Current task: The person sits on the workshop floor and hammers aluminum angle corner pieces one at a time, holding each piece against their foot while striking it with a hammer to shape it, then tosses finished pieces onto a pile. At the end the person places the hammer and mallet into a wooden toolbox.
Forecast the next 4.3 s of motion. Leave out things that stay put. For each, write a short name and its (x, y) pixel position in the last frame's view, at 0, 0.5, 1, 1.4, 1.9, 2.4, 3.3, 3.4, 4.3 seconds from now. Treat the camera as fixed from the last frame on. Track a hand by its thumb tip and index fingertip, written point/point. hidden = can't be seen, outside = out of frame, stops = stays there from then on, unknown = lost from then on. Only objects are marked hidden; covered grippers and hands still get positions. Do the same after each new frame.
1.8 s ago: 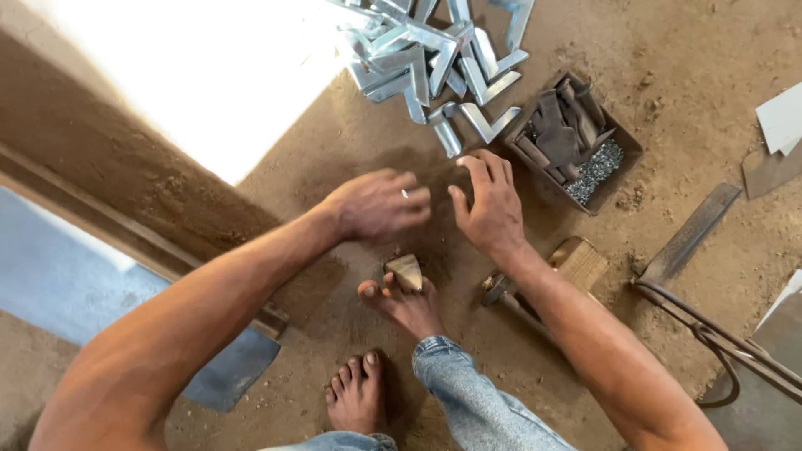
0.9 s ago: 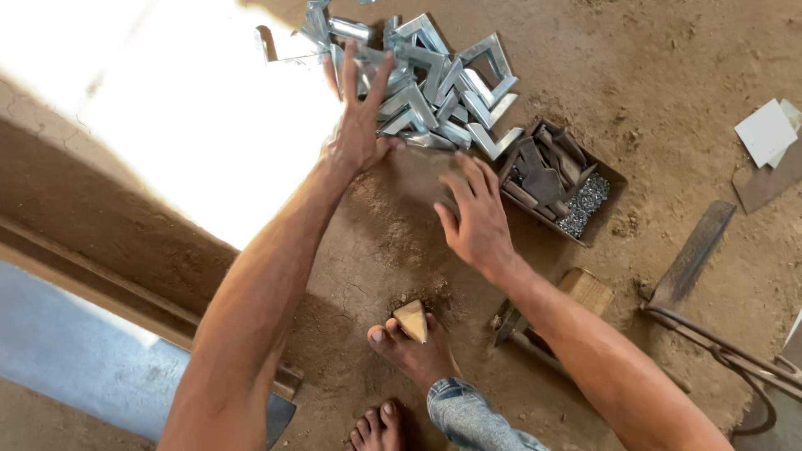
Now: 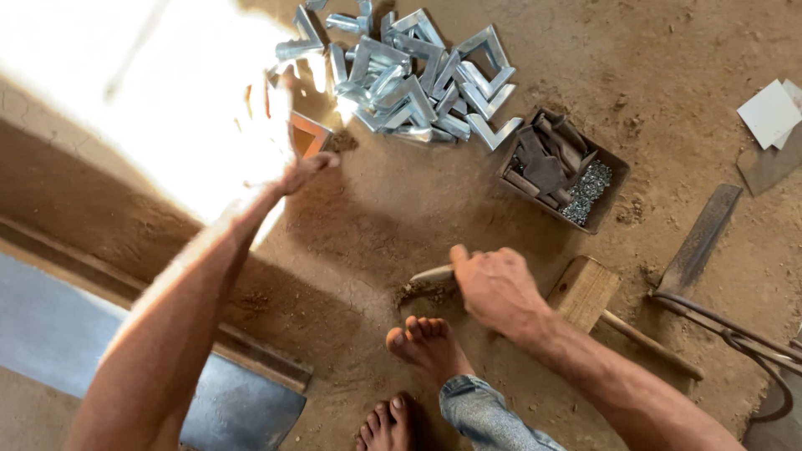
pile of shiny metal corner pieces: (403, 78) (410, 68) (450, 69) (455, 39) (456, 28) (456, 36) stops
pointed L-shaped iron stake anvil: (445, 274) (474, 225) stops
long blue-grey metal sheet strip: (69, 328) (69, 328) (69, 328) (69, 328) (69, 328) (69, 328) outside outside (44, 302)
left hand: (337, 159)/(286, 82) (383, 134)/(326, 3) (402, 27)/outside outside (438, 36)/(397, 19) (339, 310)/(334, 300) (328, 337)/(303, 349) (327, 334)/(302, 350) (240, 381)/(246, 369)
right hand: (468, 273)/(466, 265) (475, 255)/(482, 215) (426, 256)/(427, 215) (417, 155)/(421, 107) (444, 157)/(453, 127) (373, 320)/(377, 299) (391, 356)/(393, 311) (370, 359)/(369, 330) (319, 353)/(331, 354)

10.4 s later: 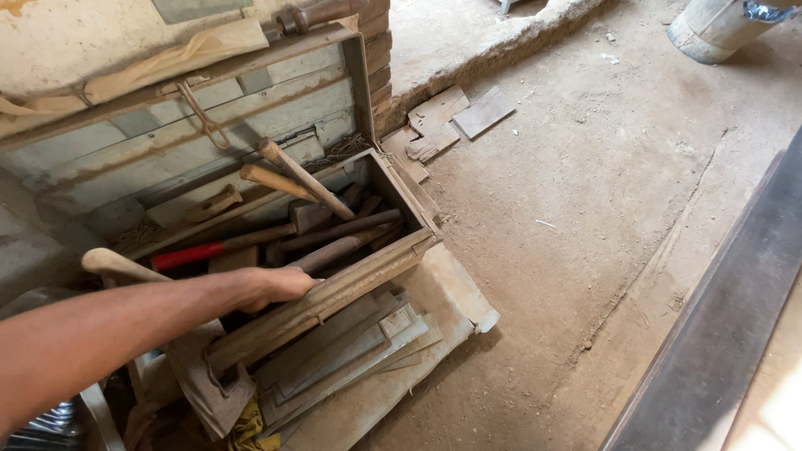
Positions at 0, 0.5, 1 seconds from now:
left hand: (327, 287)/(320, 304) (319, 301)/(318, 322) (316, 292)/(310, 293)

